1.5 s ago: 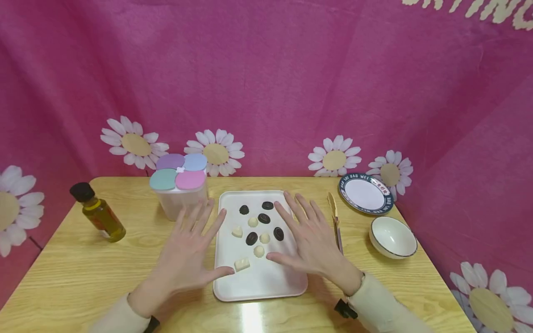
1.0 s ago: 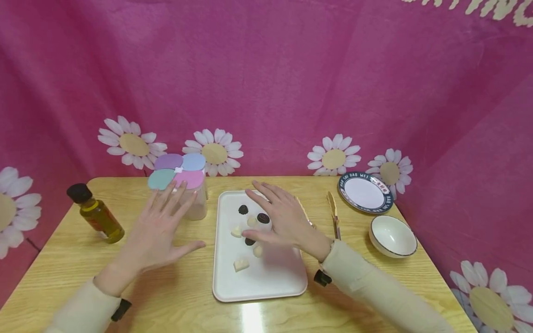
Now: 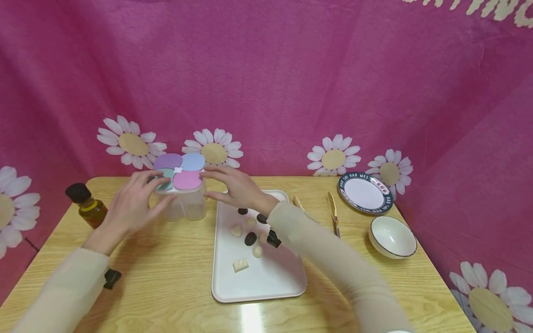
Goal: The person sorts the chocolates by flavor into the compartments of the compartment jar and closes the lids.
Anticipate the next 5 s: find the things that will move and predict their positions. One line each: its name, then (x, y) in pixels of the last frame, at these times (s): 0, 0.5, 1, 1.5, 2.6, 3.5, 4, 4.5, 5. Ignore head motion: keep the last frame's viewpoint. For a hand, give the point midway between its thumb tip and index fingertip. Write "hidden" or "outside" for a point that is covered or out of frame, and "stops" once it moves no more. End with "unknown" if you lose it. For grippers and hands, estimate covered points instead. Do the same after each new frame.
left hand: (180, 190) (180, 189) (178, 187) (174, 187) (181, 195) (181, 193) (180, 189) (178, 185) (175, 174)
right hand: (210, 184) (204, 181) (203, 183) (199, 189) (191, 193) (190, 192) (190, 188) (195, 183) (196, 171)

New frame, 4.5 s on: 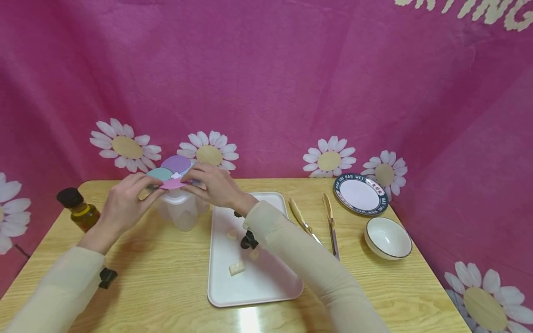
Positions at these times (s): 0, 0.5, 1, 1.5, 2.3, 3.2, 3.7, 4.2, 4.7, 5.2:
metal tongs with yellow tips: (321, 232) (321, 232) (321, 232) (321, 232) (321, 232) (315, 232) (316, 232) (317, 226) (324, 210) (319, 212)
left hand: (172, 188) (170, 177) (170, 169) stops
right hand: (190, 186) (191, 174) (191, 166) (218, 172) (312, 218) (324, 233) (323, 235) (329, 225) (335, 211) (335, 215)

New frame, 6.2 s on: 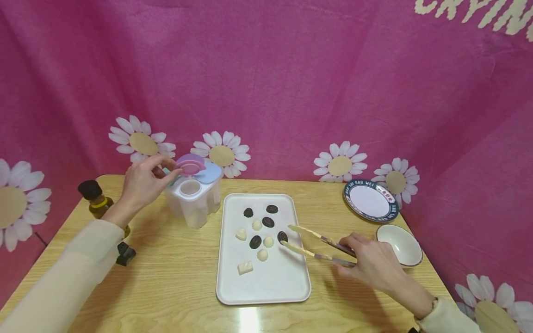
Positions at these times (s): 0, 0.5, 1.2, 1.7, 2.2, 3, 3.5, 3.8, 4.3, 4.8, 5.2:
metal tongs with yellow tips: (323, 249) (320, 251) (316, 250) (309, 227) (275, 204) (230, 188) (230, 188) (248, 192) (281, 214) (291, 233) (289, 235)
dark oval chocolate: (282, 238) (282, 238) (281, 237) (270, 212) (235, 194) (192, 184) (195, 219) stops
right hand: (338, 252) (334, 255) (331, 252) (323, 231) (294, 208) (253, 192) (253, 191) (268, 198) (300, 215) (308, 232) (307, 236)

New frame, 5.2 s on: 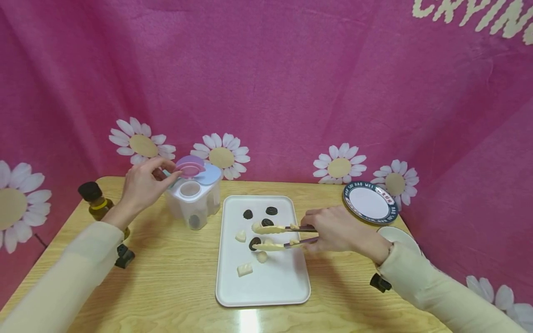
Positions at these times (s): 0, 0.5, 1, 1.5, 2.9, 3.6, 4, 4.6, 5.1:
metal tongs with yellow tips: (289, 237) (285, 236) (283, 235) (282, 235) (241, 185) (225, 184) (228, 185) (265, 194) (298, 206)
dark oval chocolate: (255, 243) (255, 243) (252, 241) (252, 241) (203, 185) (189, 184) (200, 213) stops
right hand: (306, 238) (303, 237) (302, 235) (300, 235) (264, 187) (247, 186) (250, 188) (284, 197) (312, 208)

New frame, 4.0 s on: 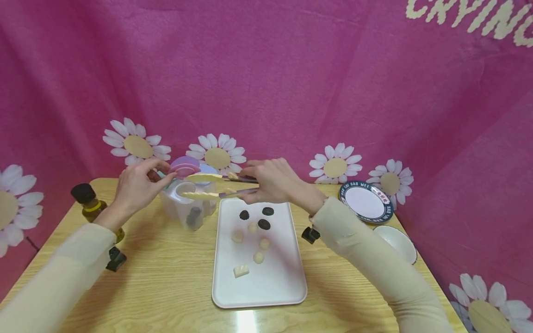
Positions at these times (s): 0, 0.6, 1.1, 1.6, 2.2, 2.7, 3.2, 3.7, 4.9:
metal tongs with yellow tips: (224, 186) (261, 195) (294, 206) (299, 220) (297, 227) (297, 226) (287, 207) (257, 197) (228, 187)
dark oval chocolate: (264, 224) (264, 224) (264, 224) (264, 224) (264, 223) (264, 222) (250, 199) (217, 191) hidden
right hand: (246, 188) (280, 197) (308, 208) (313, 221) (311, 228) (311, 228) (303, 210) (276, 201) (248, 189)

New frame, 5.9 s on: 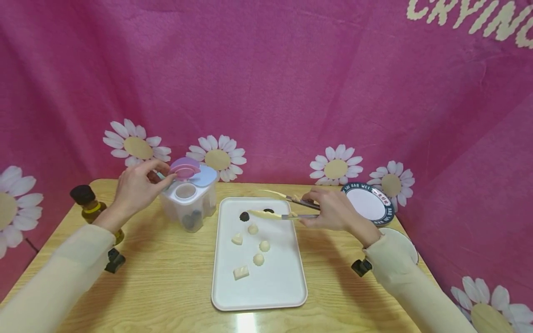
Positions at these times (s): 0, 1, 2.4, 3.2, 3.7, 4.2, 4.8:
metal tongs with yellow tips: (288, 207) (298, 216) (277, 203) (232, 190) (223, 188) (239, 192) (267, 209)
dark oval chocolate: (268, 212) (268, 213) (239, 196) (194, 187) (185, 187) hidden hidden
right hand: (303, 209) (311, 219) (295, 207) (255, 193) (245, 191) (260, 195) (285, 210)

